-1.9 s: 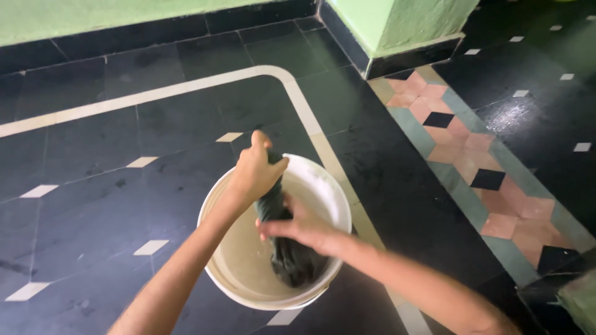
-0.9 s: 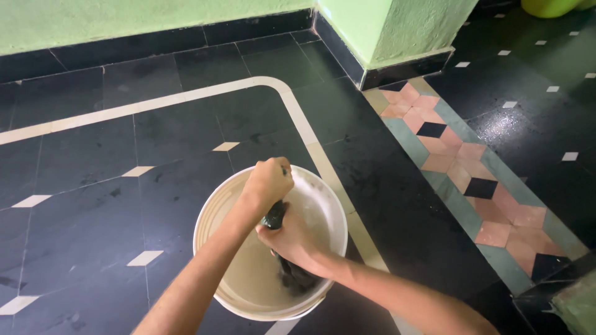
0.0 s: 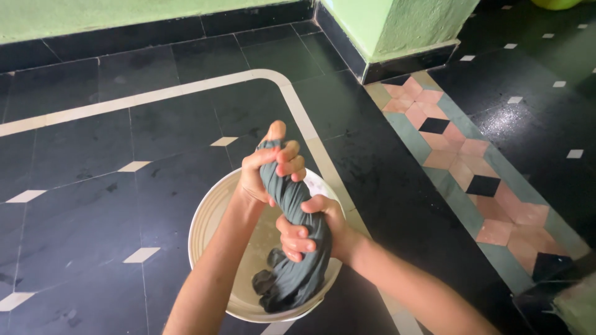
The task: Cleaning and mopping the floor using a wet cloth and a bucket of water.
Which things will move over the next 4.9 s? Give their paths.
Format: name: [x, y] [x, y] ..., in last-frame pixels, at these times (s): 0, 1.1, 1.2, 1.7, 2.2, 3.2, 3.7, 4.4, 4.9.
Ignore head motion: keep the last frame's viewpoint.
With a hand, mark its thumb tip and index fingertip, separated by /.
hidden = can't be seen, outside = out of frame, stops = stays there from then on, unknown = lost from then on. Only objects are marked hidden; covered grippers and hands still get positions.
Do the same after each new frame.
dark grey-green cloth: [303, 228] [309, 254] [314, 248] [296, 254] [282, 250] [275, 236] [267, 214] [273, 210] [272, 219]
left hand: [271, 148]/[270, 147] [285, 185]/[289, 176] [284, 192]/[284, 187] [288, 189]/[283, 180] [304, 195]/[321, 188] [253, 156]/[287, 133] [244, 153]/[254, 138] [256, 127]/[266, 138] [258, 149]/[266, 138]
right hand: [309, 201]/[288, 218] [261, 231]/[269, 220] [260, 233]/[263, 219] [264, 222]/[270, 214] [278, 221]/[253, 221] [300, 177]/[254, 166] [292, 188]/[247, 180] [248, 195]/[251, 197] [238, 192]/[244, 192]

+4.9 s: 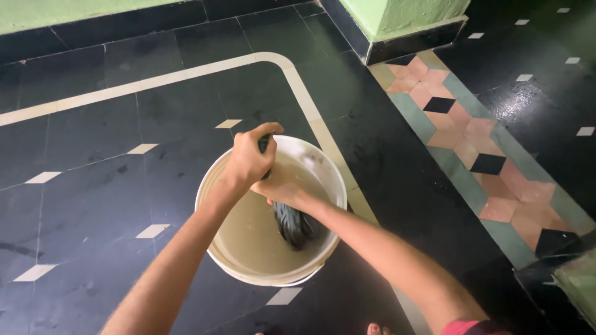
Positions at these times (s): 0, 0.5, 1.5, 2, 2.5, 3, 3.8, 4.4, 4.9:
dark grey-green cloth: [287, 209] [298, 209] [266, 134] [262, 144] [262, 127] [268, 126] [269, 135] [286, 143] [288, 139]
left hand: [272, 137]/[280, 126] [285, 125]/[286, 123] [293, 170]/[289, 139] [282, 126]/[277, 124] [288, 97]/[279, 112] [253, 115]/[267, 103] [275, 100]/[276, 98] [275, 112]/[275, 104] [242, 92]/[265, 93]
right hand: [252, 182]/[257, 182] [259, 171]/[273, 161] [271, 124]/[261, 92] [255, 180]/[250, 162] [257, 158]/[283, 119] [265, 165]/[261, 143] [268, 153]/[260, 160] [255, 166]/[263, 154] [285, 134]/[265, 132]

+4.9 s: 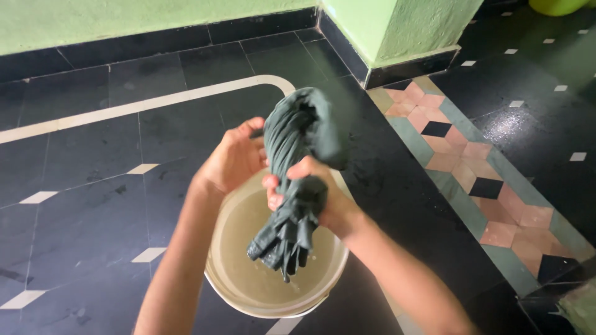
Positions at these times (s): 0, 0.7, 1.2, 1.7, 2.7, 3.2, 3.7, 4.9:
dark grey-green cloth: [293, 177] [286, 182] [282, 185] [271, 172] [312, 156] [312, 157] [297, 239] [337, 156]
left hand: [246, 127]/[269, 127] [283, 133]/[300, 116] [293, 152]/[291, 159] [289, 166]/[283, 156] [246, 163]/[303, 188] [256, 169]/[264, 159] [281, 179]/[292, 196] [285, 195]/[292, 182]
right hand: [291, 172]/[269, 168] [305, 185]/[274, 186] [269, 196]/[267, 200] [257, 202]/[264, 197] [292, 148]/[295, 149] [275, 167]/[287, 159] [278, 187]/[286, 181] [321, 122]/[318, 133]

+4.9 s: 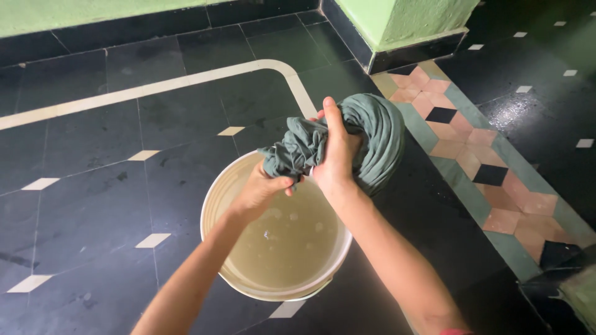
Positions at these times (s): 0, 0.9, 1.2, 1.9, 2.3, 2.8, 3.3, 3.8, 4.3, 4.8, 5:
dark grey-green cloth: [345, 140] [327, 183] [298, 254] [278, 284] [281, 279] [288, 226] [318, 199] [320, 205] [300, 220] [318, 214] [329, 208]
left hand: [292, 180]/[298, 167] [265, 131]/[287, 143] [287, 141]/[290, 164] [320, 188]/[303, 198] [315, 204]/[308, 204] [299, 116]/[300, 145] [287, 91]/[296, 121] [289, 122]/[309, 103] [304, 162]/[302, 139] [310, 158]/[336, 161] [258, 174]/[297, 146]
right hand: [329, 104]/[326, 115] [288, 171]/[306, 141] [273, 209]/[279, 194] [263, 240]/[264, 245] [254, 252]/[256, 241] [282, 206]/[286, 190] [350, 170]/[293, 182] [336, 178]/[299, 202] [292, 200]/[277, 209] [341, 192]/[324, 204] [354, 177]/[341, 180]

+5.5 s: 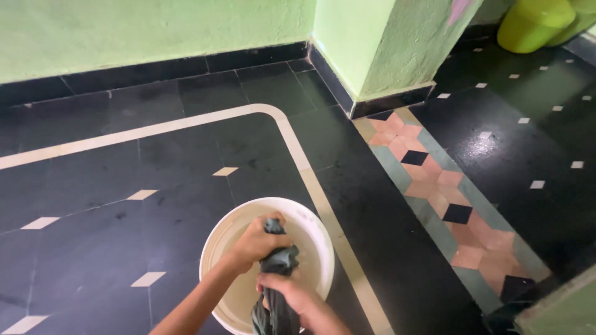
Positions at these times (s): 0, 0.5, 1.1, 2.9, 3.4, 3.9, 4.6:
dark grey-green cloth: [277, 274] [264, 288] [273, 270] [281, 237] [274, 239] [271, 240] [269, 270]
left hand: [289, 241]/[284, 229] [285, 236]/[285, 224] [223, 221]/[262, 190] [285, 231]/[314, 224] unknown
right hand: [263, 274]/[262, 281] [248, 270]/[252, 270] [283, 247]/[261, 254] unknown

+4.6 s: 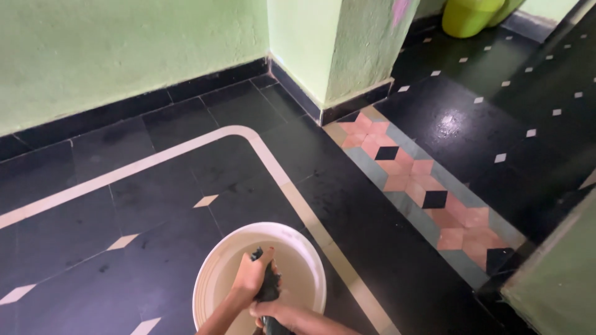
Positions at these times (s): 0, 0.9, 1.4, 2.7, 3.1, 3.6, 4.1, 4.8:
dark grey-green cloth: [268, 293] outside [263, 305] [273, 316] [275, 323] [263, 300] [255, 284] [262, 307]
left hand: [272, 248]/[272, 266] [283, 272]/[278, 271] [269, 224]/[261, 232] [271, 270]/[265, 243] [274, 274]/[269, 259] [259, 231]/[248, 233] [260, 290]/[224, 292] [269, 261]/[268, 254]
right hand: [252, 308]/[257, 316] [243, 293]/[248, 284] [247, 285]/[251, 286] [244, 314]/[247, 300] [239, 305]/[245, 288] [251, 288]/[243, 284] [272, 293]/[258, 312] [249, 311]/[252, 320]

